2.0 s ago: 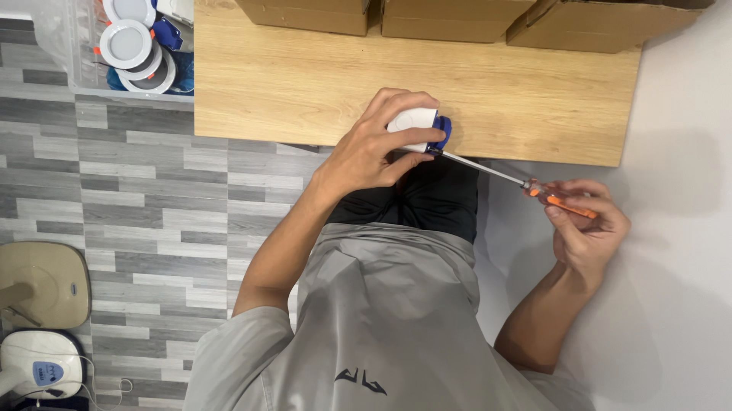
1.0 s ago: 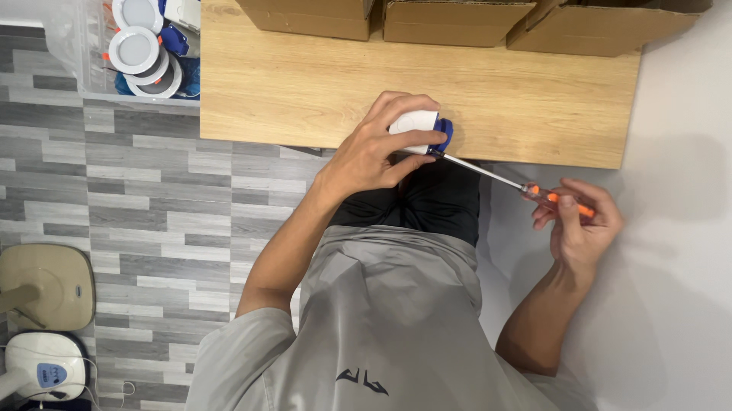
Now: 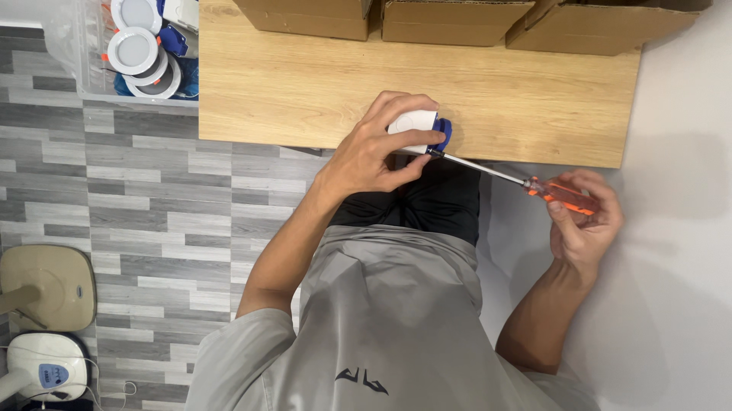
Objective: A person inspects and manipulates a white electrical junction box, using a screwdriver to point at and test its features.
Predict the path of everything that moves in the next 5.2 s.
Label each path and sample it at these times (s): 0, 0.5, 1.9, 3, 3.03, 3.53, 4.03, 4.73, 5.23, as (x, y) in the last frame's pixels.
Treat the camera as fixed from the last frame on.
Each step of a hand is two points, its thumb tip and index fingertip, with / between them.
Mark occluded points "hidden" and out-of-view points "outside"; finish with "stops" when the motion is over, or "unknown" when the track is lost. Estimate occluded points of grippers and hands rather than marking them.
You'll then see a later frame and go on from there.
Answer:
orange-handled screwdriver: (522, 183) (521, 181) (523, 182) (532, 191) (533, 191) (540, 190) (542, 186) (542, 187) (531, 183)
small silver screw: hidden hidden hidden (437, 148) (436, 147) (403, 56) hidden hidden hidden
left hand: (429, 150)/(441, 138) (429, 150)/(440, 139) (425, 148)/(442, 138) (438, 150)/(442, 140) (439, 150)/(442, 142) (399, 61)/(394, 56) outside (442, 158)/(434, 112) (441, 166)/(439, 135)
right hand: (553, 202)/(570, 187) (561, 194)/(566, 190) (568, 196)/(575, 194) (585, 221)/(582, 202) (585, 221)/(582, 202) (597, 224)/(587, 204) (599, 222)/(585, 204) (608, 215)/(604, 205) (600, 208)/(594, 202)

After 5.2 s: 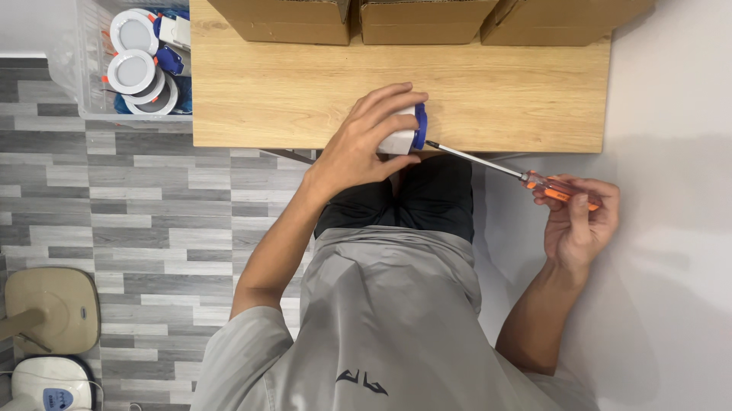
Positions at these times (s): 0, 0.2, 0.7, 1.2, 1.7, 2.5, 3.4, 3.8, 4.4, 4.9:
orange-handled screwdriver: (516, 174) (513, 174) (509, 176) (505, 175) (502, 174) (500, 177) (502, 174) (504, 171) (508, 157) (507, 154)
white junction box: (397, 129) (396, 132) (395, 133) (394, 133) (394, 132) (398, 134) (397, 133) (398, 130) (393, 108) (393, 107)
blue socket with hinged lid and black back: (420, 127) (418, 132) (418, 130) (418, 132) (419, 130) (424, 135) (423, 132) (424, 128) (420, 103) (420, 101)
left hand: (424, 158)/(419, 128) (422, 156)/(420, 135) (421, 154)/(421, 137) (418, 153)/(423, 138) (418, 152)/(423, 138) (416, 153)/(425, 143) (418, 148)/(425, 140) (418, 148)/(424, 140) (409, 131)/(421, 119) (408, 127)/(419, 115)
right hand: (582, 192)/(577, 187) (578, 192)/(574, 185) (572, 190)/(568, 183) (567, 176)/(546, 185) (550, 201)/(555, 187) (557, 199)/(548, 177) (550, 173)/(540, 178) (556, 183)/(554, 169) (541, 175)/(565, 155) (547, 164)/(565, 153)

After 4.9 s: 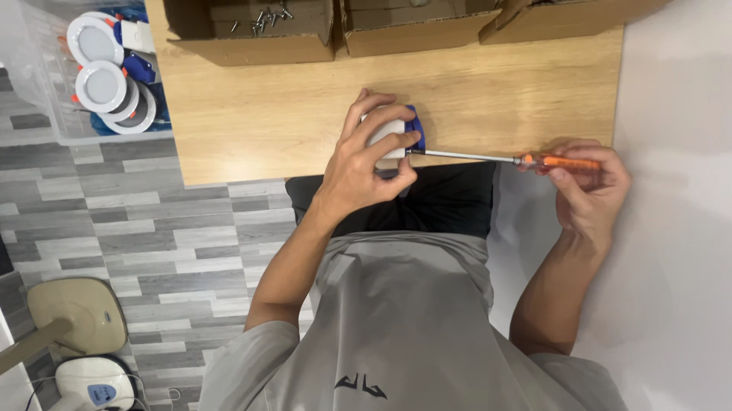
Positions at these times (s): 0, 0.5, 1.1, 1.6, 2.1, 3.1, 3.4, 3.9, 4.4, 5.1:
orange-handled screwdriver: (509, 160) (511, 162) (511, 152) (514, 153) (521, 115) (508, 90) (498, 89) (490, 90) (487, 82) (500, 86)
white junction box: (387, 135) (385, 130) (387, 138) (383, 127) (390, 124) (389, 129) (395, 126) (407, 114) (417, 121) (417, 118)
blue socket with hinged lid and black back: (415, 130) (413, 124) (416, 126) (412, 125) (419, 120) (413, 126) (422, 120) (419, 106) (434, 114) (487, 140)
small silver screw: hidden hidden (406, 148) (406, 151) (395, 105) hidden hidden hidden hidden hidden
left hand: (405, 154)/(416, 143) (407, 150)/(413, 136) (412, 148)/(415, 138) (426, 156)/(418, 133) (381, 110)/(383, 109) (426, 171)/(428, 97) (441, 152)/(436, 101) (424, 136)/(438, 84) (448, 154)/(457, 101) (489, 177)/(499, 130)
right hand: (552, 170)/(570, 158) (558, 155)/(563, 152) (567, 146)/(564, 145) (586, 146)/(577, 142) (594, 106)/(587, 111) (559, 95)/(564, 89) (534, 100)/(548, 92) (509, 104)/(525, 94) (515, 110)/(531, 91) (490, 125)/(489, 119)

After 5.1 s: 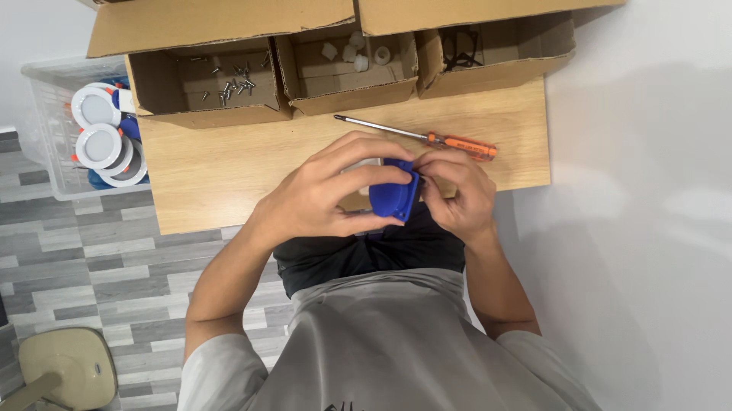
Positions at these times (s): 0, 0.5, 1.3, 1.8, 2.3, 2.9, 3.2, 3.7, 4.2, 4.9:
orange-handled screwdriver: (419, 136) (419, 136) (416, 137) (442, 130) (449, 80) outside outside outside outside outside
blue socket with hinged lid and black back: (393, 191) (125, 198) outside outside outside hidden outside hidden hidden hidden
thin black gasket: (419, 183) (522, 103) hidden hidden hidden hidden hidden hidden hidden hidden
left hand: (408, 220)/(407, 181) (231, 196)/(202, 134) (178, 271)/(159, 204) (118, 190)/(94, 111) outside unknown
right hand: (419, 172)/(418, 167) (548, 119)/(545, 117) (410, 140)/(408, 127) (448, 130)/(442, 122) unknown

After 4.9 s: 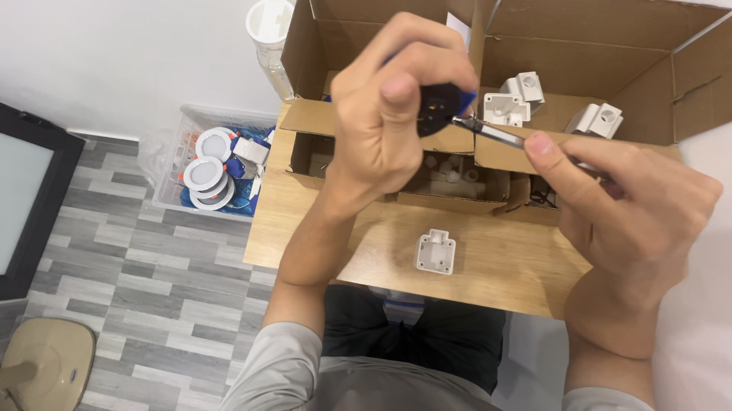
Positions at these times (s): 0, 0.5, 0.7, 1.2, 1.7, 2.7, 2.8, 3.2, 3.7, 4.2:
orange-handled screwdriver: (578, 162) (581, 160) (554, 149) (552, 145) (594, 173) (564, 160) (541, 151) (546, 183) (671, 129) (607, 150)
blue socket with hinged lid and black back: (438, 100) (449, 100) (441, 90) (454, 89) (429, 88) (445, 89) (445, 89) (435, 105) (448, 71) (514, 109)
left hand: (399, 81)/(475, 85) (414, 60)/(481, 88) (411, 48)/(470, 89) (432, 54)/(478, 76) (382, 59)/(454, 63) (421, 50)/(462, 84) (419, 50)/(460, 82) (441, 143)/(483, 108) (466, 114)/(484, 28) (539, 145)/(545, 66)
right hand: (583, 139)/(533, 140) (573, 135)/(519, 138) (543, 130)/(502, 133) (559, 125)/(515, 124) (584, 143)/(549, 146) (560, 143)/(502, 135) (529, 133)/(493, 133) (511, 170)/(495, 166) (671, 140)/(665, 94) (580, 150)/(629, 88)

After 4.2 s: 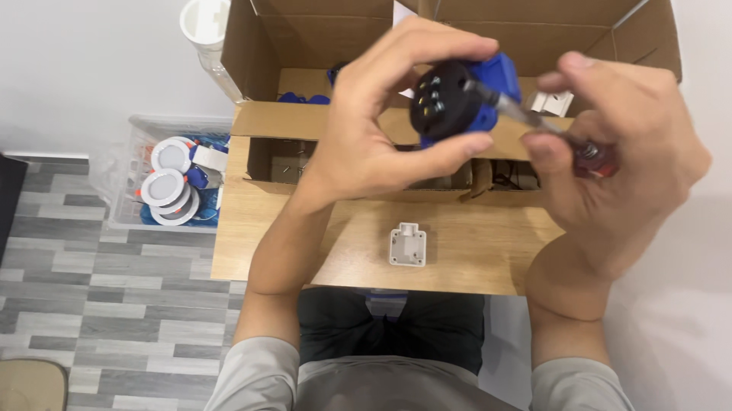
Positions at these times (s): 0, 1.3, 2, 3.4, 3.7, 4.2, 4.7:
orange-handled screwdriver: (555, 132) (604, 159) (622, 110) (619, 119) (618, 121) stops
blue socket with hinged lid and black back: (460, 98) (479, 119) (489, 116) (485, 120) stops
left hand: (488, 133)/(484, 51) (444, 69)/(532, 60) (453, 75)/(536, 85) (445, 74)/(534, 84) (443, 81)/(534, 88) (434, 89)/(535, 91) (433, 91)/(538, 90)
right hand: (529, 134)/(569, 68) (559, 158)/(543, 68) (637, 71)/(584, 71) (637, 86)/(588, 78) (634, 90)/(586, 81) (635, 99)/(582, 85) (628, 111)/(578, 89)

